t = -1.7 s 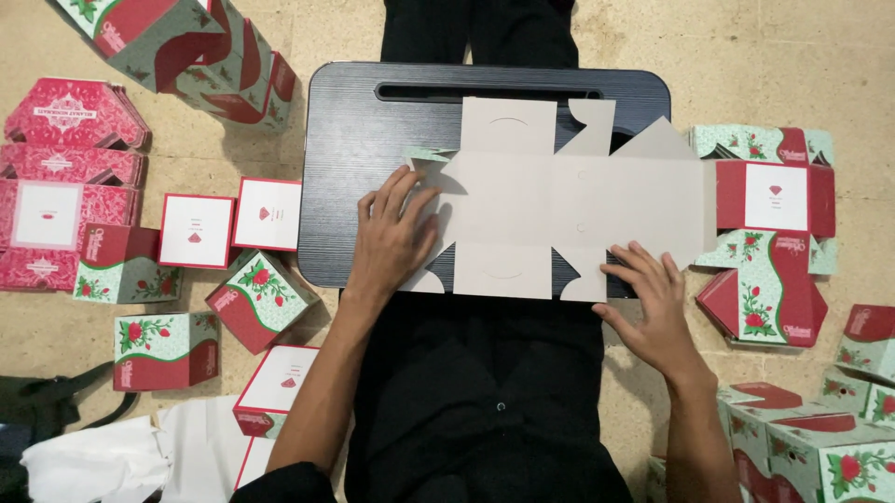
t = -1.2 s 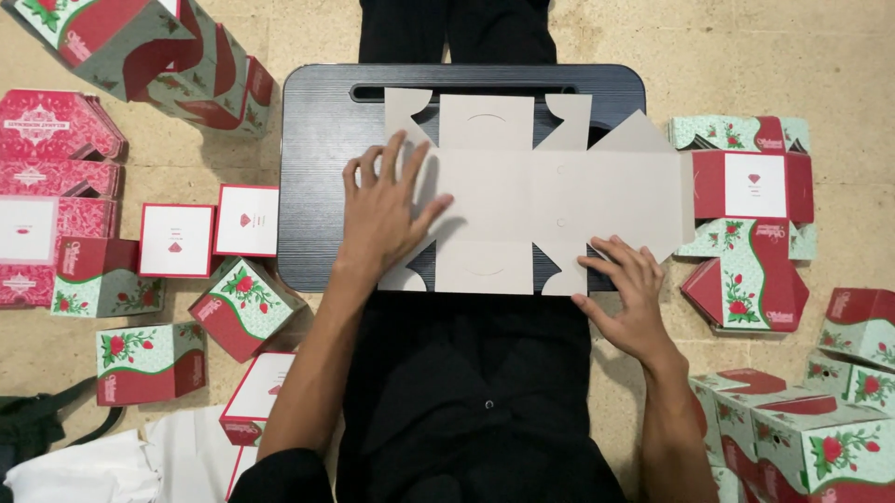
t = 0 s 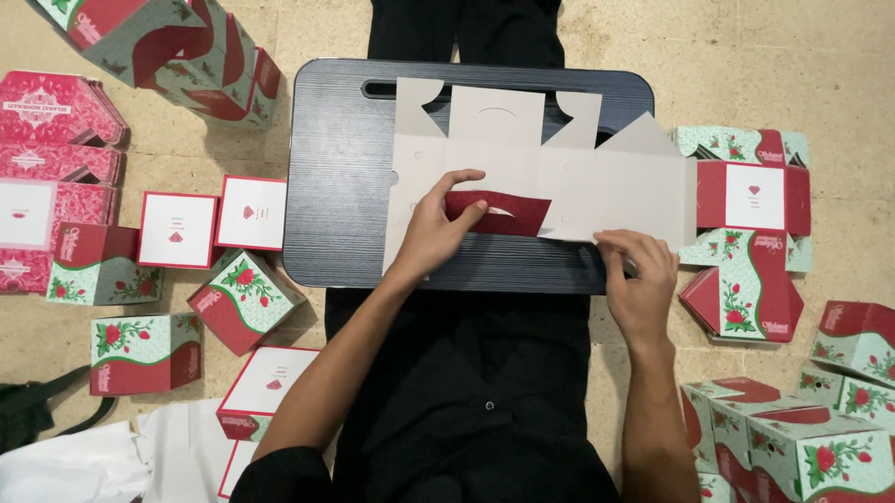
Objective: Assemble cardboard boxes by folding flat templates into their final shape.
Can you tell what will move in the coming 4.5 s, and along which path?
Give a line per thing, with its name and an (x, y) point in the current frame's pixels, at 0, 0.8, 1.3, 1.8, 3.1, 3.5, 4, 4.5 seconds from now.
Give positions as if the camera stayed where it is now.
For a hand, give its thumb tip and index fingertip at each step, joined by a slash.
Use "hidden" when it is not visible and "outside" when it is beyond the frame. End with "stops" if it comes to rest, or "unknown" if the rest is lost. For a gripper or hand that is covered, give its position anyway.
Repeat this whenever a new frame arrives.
red and green floral cardboard box: (534, 182) (533, 172) (530, 170) (531, 163) (528, 165) (532, 161) (496, 151) (485, 179)
left hand: (485, 211)/(483, 179) (491, 208)/(455, 156) (484, 211)/(465, 180) (488, 220)/(477, 186) (443, 222)/(445, 215) (472, 222)/(479, 214) (491, 246)/(489, 233) (510, 239)/(520, 215)
right hand: (604, 240)/(596, 235) (564, 219)/(557, 196) (563, 221)/(539, 204) (532, 221)/(511, 194) (512, 214)/(510, 228) (511, 214)/(508, 226) (495, 221)/(506, 220) (530, 261)/(512, 263)

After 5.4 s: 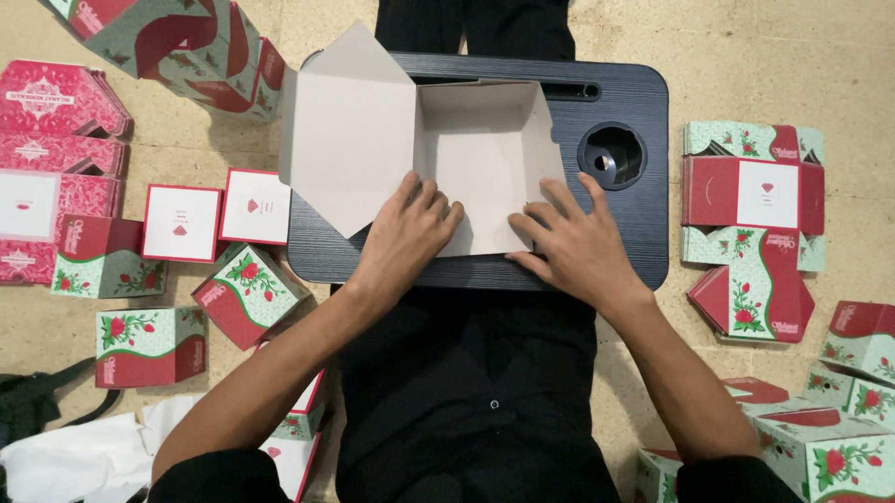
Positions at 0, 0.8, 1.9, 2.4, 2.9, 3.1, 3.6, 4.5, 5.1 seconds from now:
red and green floral cardboard box: (454, 161) (463, 131) (463, 126) (460, 131) (458, 131) (461, 131) (460, 130) (494, 140) (496, 145)
left hand: (430, 226)/(450, 211) (490, 175)/(488, 181) (492, 175)/(493, 164) (428, 248)/(448, 213) (461, 182)/(458, 173) (458, 184)/(454, 176) (456, 182)/(453, 173) (455, 160)/(469, 150) (456, 156)/(468, 136)
right hand: (509, 255)/(513, 220) (560, 235)/(541, 221) (520, 187)/(505, 169) (514, 178)/(501, 175) (514, 176)/(502, 167) (515, 175)/(503, 166) (513, 171)/(502, 167) (545, 218)/(539, 200) (558, 157)/(565, 138)

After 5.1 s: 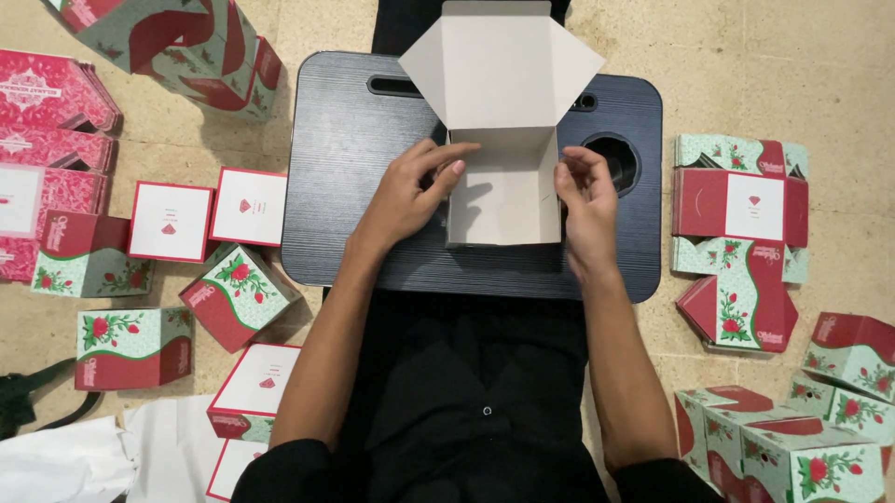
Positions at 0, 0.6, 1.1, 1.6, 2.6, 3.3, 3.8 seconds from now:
red and green floral cardboard box: (502, 154) (501, 152) (504, 150) (511, 148) (520, 172) stops
left hand: (462, 164)/(473, 144) (458, 158)/(475, 152) (465, 157)/(475, 146) (421, 119)/(432, 107) (443, 200)/(464, 161) (481, 245)/(470, 188) (469, 236)/(480, 223)
right hand: (561, 167)/(568, 149) (554, 166)/(570, 143) (553, 165)/(570, 141) (587, 146)/(585, 132) (658, 176)/(613, 133) (558, 232)/(573, 190) (562, 224)/(573, 203)

